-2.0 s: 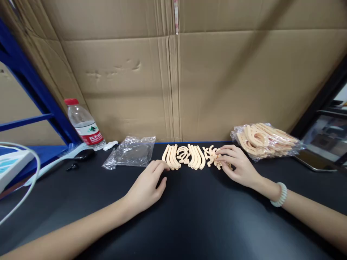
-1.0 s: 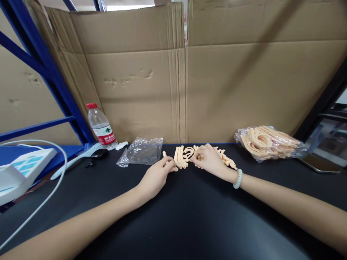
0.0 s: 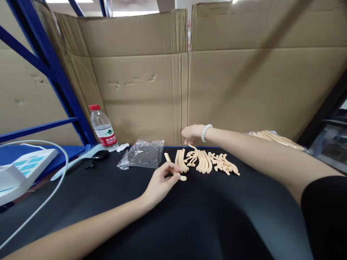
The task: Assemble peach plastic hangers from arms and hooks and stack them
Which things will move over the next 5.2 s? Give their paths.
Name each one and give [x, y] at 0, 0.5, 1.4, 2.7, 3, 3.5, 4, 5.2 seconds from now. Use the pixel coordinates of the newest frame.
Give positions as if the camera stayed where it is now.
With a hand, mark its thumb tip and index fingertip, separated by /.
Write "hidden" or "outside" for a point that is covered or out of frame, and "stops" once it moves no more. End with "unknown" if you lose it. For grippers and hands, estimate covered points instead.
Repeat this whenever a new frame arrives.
peach hanger arm: [172, 168] [170, 169] [178, 167] [178, 171] [179, 179] [178, 181] [179, 176] [179, 162]
peach hanger hook: [191, 146] [194, 148] [212, 158] [206, 167] [205, 166] [203, 169] [202, 171] [195, 160]
left hand: [181, 173]/[177, 174] [180, 174]/[167, 168] [190, 169]/[186, 171] [197, 179]/[195, 178] [196, 181]/[195, 180] [198, 185]/[194, 183] [199, 185]/[193, 183] [197, 178]/[196, 179]
right hand: [183, 143]/[186, 141] [175, 141]/[179, 142] [207, 161]/[208, 160] [200, 178]/[199, 178] [200, 178]/[199, 178] [198, 179]/[198, 181] [195, 180]/[198, 182] [209, 164]/[207, 165]

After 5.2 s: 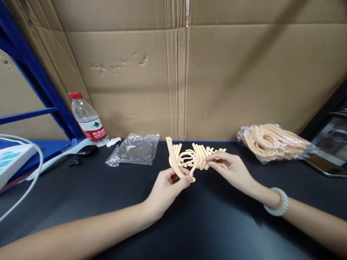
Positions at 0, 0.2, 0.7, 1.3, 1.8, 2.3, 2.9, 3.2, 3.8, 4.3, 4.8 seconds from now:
peach hanger arm: [173, 160] [171, 160] [169, 161] [171, 169] [175, 175] [177, 177] [179, 178] [179, 171] [175, 178] [184, 202] [181, 178]
peach hanger hook: [192, 157] [193, 157] [192, 156] [195, 165] [193, 176] [193, 180] [193, 181] [200, 170] [201, 159] [202, 179] [203, 158]
peach hanger arm: [208, 155] [209, 156] [210, 156] [220, 174] [224, 172] [217, 173] [216, 179] [214, 173] [222, 184] [226, 202] [219, 181]
left hand: [195, 177]/[193, 179] [192, 176]/[191, 176] [193, 176]/[188, 173] [201, 186]/[195, 183] [204, 195]/[197, 192] [204, 199]/[200, 197] [206, 200]/[200, 198] [206, 193]/[198, 190] [179, 183]/[176, 177] [178, 198]/[179, 199] [172, 174]/[176, 178]
right hand: [208, 161]/[206, 162] [211, 167]/[207, 164] [210, 163]/[208, 166] [220, 169]/[212, 167] [210, 187]/[208, 183] [207, 193]/[205, 189] [205, 198]/[204, 195] [203, 198]/[206, 196] [234, 185]/[233, 181] [237, 197]/[236, 199] [229, 182]/[230, 185]

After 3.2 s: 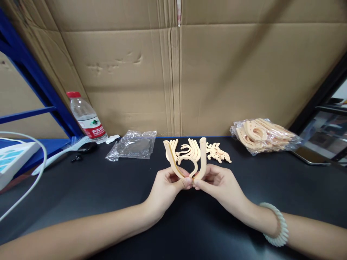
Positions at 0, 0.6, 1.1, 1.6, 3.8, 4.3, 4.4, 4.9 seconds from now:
peach hanger arm: [172, 162] [170, 168] [178, 189] [176, 169] [177, 172] [177, 172] [177, 172] [181, 174]
peach hanger hook: [191, 160] [194, 151] [194, 169] [197, 150] [195, 155] stops
peach hanger arm: [203, 162] [212, 173] [215, 188] [211, 171] [214, 172] stops
left hand: [196, 179]/[190, 177] [173, 172]/[171, 168] [172, 185]/[174, 187] [167, 165]/[172, 169] [167, 171]/[172, 173] [167, 171]/[172, 173] [167, 171]/[173, 172] [173, 179]/[183, 174]
right hand: [193, 183]/[196, 182] [222, 173]/[222, 170] [225, 183]/[225, 185] [219, 171]/[220, 174] unknown

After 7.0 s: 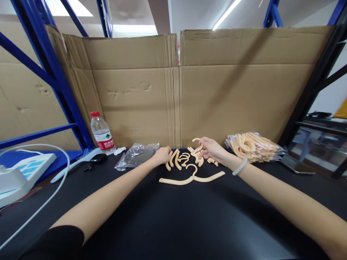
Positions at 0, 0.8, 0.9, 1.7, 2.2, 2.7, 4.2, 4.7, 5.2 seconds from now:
peach hanger arm: [168, 161] [174, 159] [180, 168] [174, 182] [176, 184] [177, 182] [168, 176] [168, 180] [170, 180]
peach hanger hook: [199, 144] [213, 155] [208, 156] [203, 167] [200, 167] [201, 168] [188, 166] [188, 170] [183, 180]
peach hanger arm: [197, 154] [197, 154] [197, 154] [197, 154] [197, 154] [197, 154] [198, 157] [202, 153] [206, 162]
left hand: [173, 156]/[171, 153] [175, 155]/[177, 153] [183, 163]/[183, 165] [190, 186]/[188, 186] [190, 188]/[193, 188] [192, 190]/[194, 188] [191, 184]/[188, 184] [191, 185]/[189, 184] [193, 189]/[192, 187]
right hand: [198, 140]/[199, 144] [207, 162]/[207, 161] [205, 161]/[204, 164] [197, 183]/[198, 182] [196, 183]/[196, 185] [194, 183]/[196, 185] [195, 156]/[193, 160] [213, 156]/[211, 156] [200, 180]/[200, 176]

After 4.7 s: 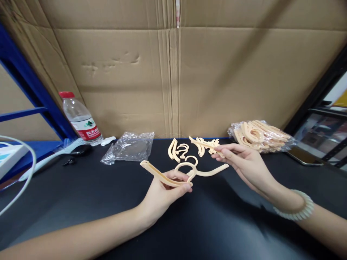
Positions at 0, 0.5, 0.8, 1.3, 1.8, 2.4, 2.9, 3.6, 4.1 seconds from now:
peach hanger arm: [164, 178] [166, 179] [168, 180] [169, 182] [166, 177] [171, 166] [176, 183] [175, 179] [174, 179]
peach hanger hook: [189, 167] [183, 181] [184, 183] [184, 186] [188, 172] [198, 149] [201, 160] stops
peach hanger arm: [209, 146] [214, 158] [211, 167] [213, 170] [204, 169] [215, 170] [217, 180] stops
left hand: [193, 184]/[190, 182] [196, 190]/[194, 187] [196, 192]/[195, 188] [198, 195]/[196, 191] [196, 187]/[191, 185] [175, 160]/[170, 161] [172, 183]/[171, 184] [167, 166]/[170, 163] [88, 141]/[81, 145]
right hand: [221, 149]/[217, 148] [204, 179]/[204, 173] [201, 186]/[198, 178] [200, 188]/[197, 184] [195, 189]/[197, 187] [223, 170]/[223, 167] [224, 179]/[226, 178] [221, 178]/[221, 174] [224, 159]/[222, 161]

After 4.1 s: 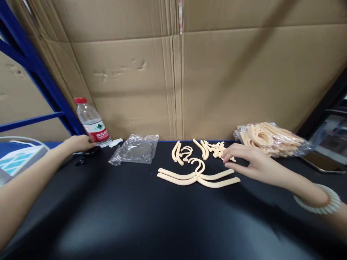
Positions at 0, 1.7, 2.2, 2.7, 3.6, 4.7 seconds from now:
peach hanger hook: [188, 148] [188, 148] [188, 148] [188, 148] [190, 150] [204, 158]
black and orange earbud case: [90, 150] [79, 148] [82, 159] [76, 168] stops
light blue long-handled brush: [74, 155] [74, 155] [74, 155] [68, 157] [58, 159] [58, 159]
left hand: [97, 143]/[91, 147] [93, 145]/[82, 143] [96, 156]/[80, 165] unknown
right hand: [227, 164]/[225, 166] [227, 163]/[226, 166] [227, 164]/[226, 168] [228, 163]/[225, 165] [193, 151]/[195, 152] [205, 148]/[199, 152]

